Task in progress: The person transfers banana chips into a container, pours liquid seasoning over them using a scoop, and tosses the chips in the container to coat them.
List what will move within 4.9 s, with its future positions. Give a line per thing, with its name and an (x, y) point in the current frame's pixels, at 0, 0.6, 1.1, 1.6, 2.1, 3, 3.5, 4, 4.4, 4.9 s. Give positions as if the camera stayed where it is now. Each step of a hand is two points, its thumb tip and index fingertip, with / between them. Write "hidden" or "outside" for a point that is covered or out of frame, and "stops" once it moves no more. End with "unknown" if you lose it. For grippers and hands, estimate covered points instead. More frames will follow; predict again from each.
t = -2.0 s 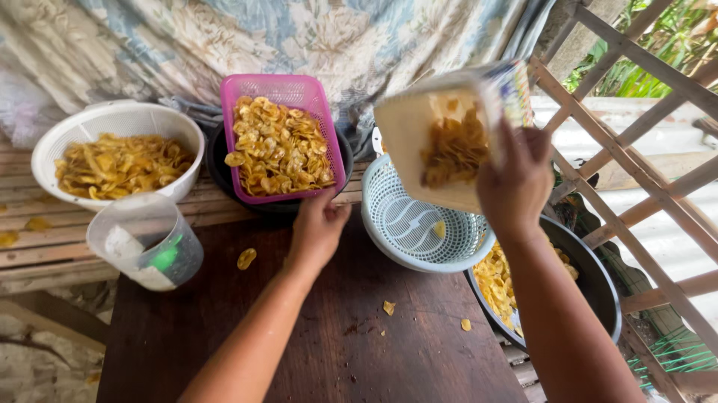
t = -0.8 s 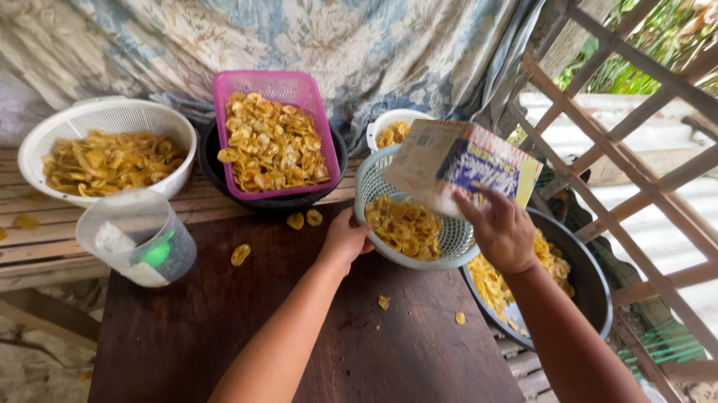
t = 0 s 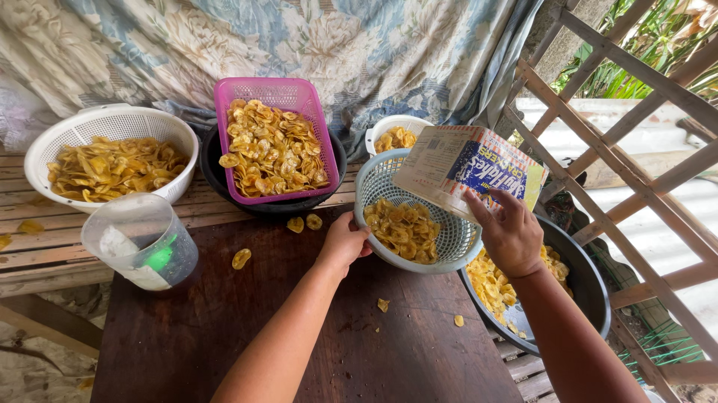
white square plastic tub: (468, 172) (469, 171) (406, 161) (298, 292) (305, 280) stops
handful of banana chips: hidden hidden hidden hidden hidden hidden hidden (506, 292) (523, 281) (415, 212)
left hand: (369, 228)/(370, 218) (370, 228)/(363, 212) (302, 197)/(279, 170) (245, 298)/(238, 286) (255, 287)/(245, 277) (256, 287)/(246, 275) (256, 288)/(246, 278) (257, 285)/(249, 273) (257, 284)/(247, 273) (247, 283)/(235, 270)
right hand: (493, 208)/(466, 194) (496, 209)/(467, 192) (455, 195)/(477, 141) (481, 206)/(490, 185) (475, 278)/(474, 260) (476, 288)/(498, 273) (476, 278)/(504, 267) (485, 287)/(499, 271) (518, 258)/(519, 257) (414, 208)/(408, 189)

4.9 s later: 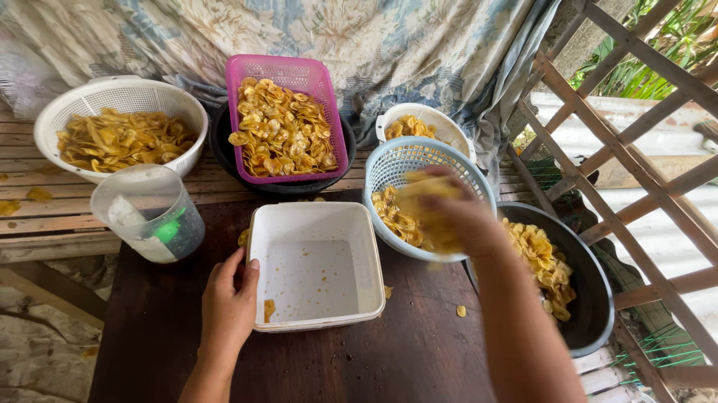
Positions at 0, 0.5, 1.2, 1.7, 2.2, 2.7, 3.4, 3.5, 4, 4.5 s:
handful of banana chips: (426, 204) (299, 274) (299, 274) (299, 274) (299, 274) (299, 274) (299, 274) (299, 274) hidden hidden
handful of banana chips: hidden hidden hidden hidden hidden (503, 291) (551, 251) (548, 222) (304, 273) (304, 273)
right hand: (428, 199)/(422, 180) (380, 219)/(371, 210) (488, 257)/(497, 271) (482, 296)/(496, 274) (485, 302)/(500, 282) (494, 282)/(495, 276) (563, 232)/(558, 233) (561, 197)/(548, 198) (299, 270)/(302, 234) (528, 214)/(521, 210)

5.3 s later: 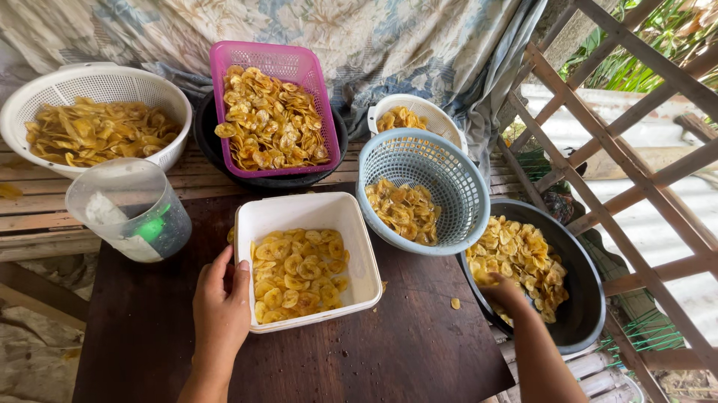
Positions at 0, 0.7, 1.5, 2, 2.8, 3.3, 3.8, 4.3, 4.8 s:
clear plastic measuring jug: (129, 210) (129, 210) (143, 207) (199, 215) (206, 204) (205, 215) (204, 217) (206, 215) (205, 202)
green plastic scoop: (150, 227) (150, 227) (150, 227) (150, 227) (183, 222) (200, 220) (301, 230) (293, 211) (233, 213)
handful of banana chips: (488, 276) (527, 221) (289, 277) hidden hidden hidden hidden hidden hidden
left hand: (247, 265)/(233, 249) (246, 265)/(232, 250) (108, 188)/(99, 205) (154, 206)/(151, 213) (167, 214)/(160, 216) (159, 220)/(155, 219) (161, 211)/(154, 220) (160, 213)/(151, 218) (168, 213)/(161, 213)
right hand: (476, 285)/(486, 270) (524, 216)/(519, 200) (298, 237)/(288, 238) (229, 215)/(223, 208) (204, 232)/(208, 235) (259, 207)/(255, 217) (359, 232)/(351, 237) (357, 219)/(355, 212) (206, 223)/(203, 222)

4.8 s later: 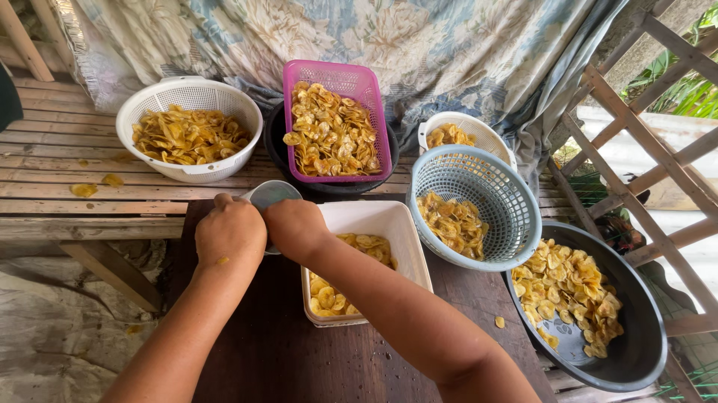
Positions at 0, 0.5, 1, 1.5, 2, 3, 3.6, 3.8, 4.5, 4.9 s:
white square plastic tub: (365, 262) (365, 262) (365, 262) (365, 262) (365, 262) (365, 262) (365, 262) (365, 262) (350, 250) (342, 218)
clear plastic measuring jug: (270, 204) (271, 218) (266, 218) (262, 215) (264, 215) (249, 211) (227, 212) (222, 213) (205, 210) (205, 210)
green plastic scoop: (309, 214) (268, 214) (298, 211) (380, 249) (274, 208) (332, 203) (304, 185) (232, 204) (217, 216) (217, 216)
left hand: (244, 212)/(237, 211) (244, 210)/(238, 212) (237, 207)/(231, 215) (228, 208)/(222, 218) (233, 211)/(228, 215) (217, 212)/(213, 213) (193, 198)/(186, 210) (186, 199)/(181, 211) (293, 254)/(293, 247) (276, 218)/(276, 207)
right hand: (275, 223)/(271, 221) (296, 207)/(293, 214) (353, 204)/(350, 213) (421, 265)/(414, 252) (309, 201)/(308, 197) (392, 197)/(384, 201) (358, 190)/(356, 181) (272, 181)/(271, 167) (410, 256)/(417, 225) (400, 222)/(407, 193)

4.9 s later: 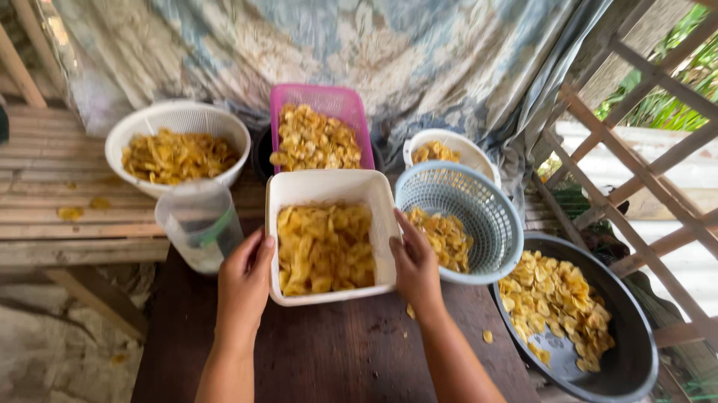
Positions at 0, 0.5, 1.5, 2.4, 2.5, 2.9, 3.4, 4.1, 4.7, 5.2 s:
white square plastic tub: (331, 236) (332, 233) (342, 227) (340, 256) (342, 244) (339, 256) (335, 258) (334, 253) (334, 250) (332, 256)
left hand: (271, 238)/(271, 228) (267, 243)/(267, 229) (277, 240)/(278, 223) (279, 270)/(281, 256) (279, 268)/(280, 257) (281, 270)/(282, 253) (277, 270)/(280, 257) (279, 268)/(281, 258) stops
right hand: (390, 240)/(396, 213) (394, 254)/(399, 219) (405, 255)/(410, 212) (399, 273)/(399, 237) (403, 270)/(409, 235) (394, 272)/(397, 238) stops

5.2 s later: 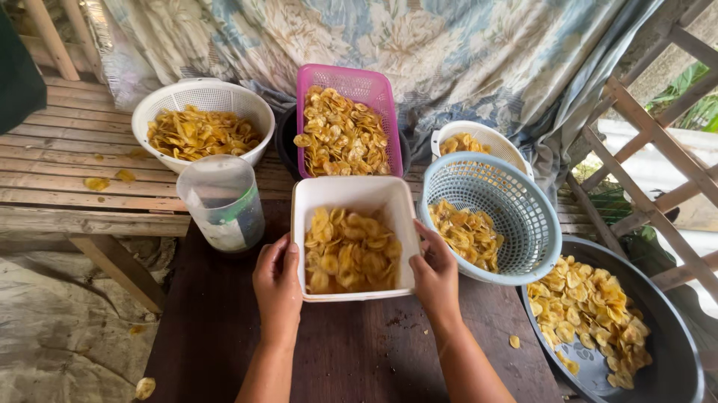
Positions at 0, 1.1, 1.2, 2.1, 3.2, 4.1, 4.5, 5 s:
white square plastic tub: (355, 238) (358, 230) (361, 221) (354, 243) (351, 242) (357, 230) (350, 244) (355, 232)
right hand: (411, 259)/(415, 221) (418, 255)/(424, 217) (423, 254)/(434, 216) (410, 258)/(414, 223) (409, 259)/(412, 218) (424, 263)/(434, 223) (408, 256)/(409, 220) (414, 255)/(415, 217)

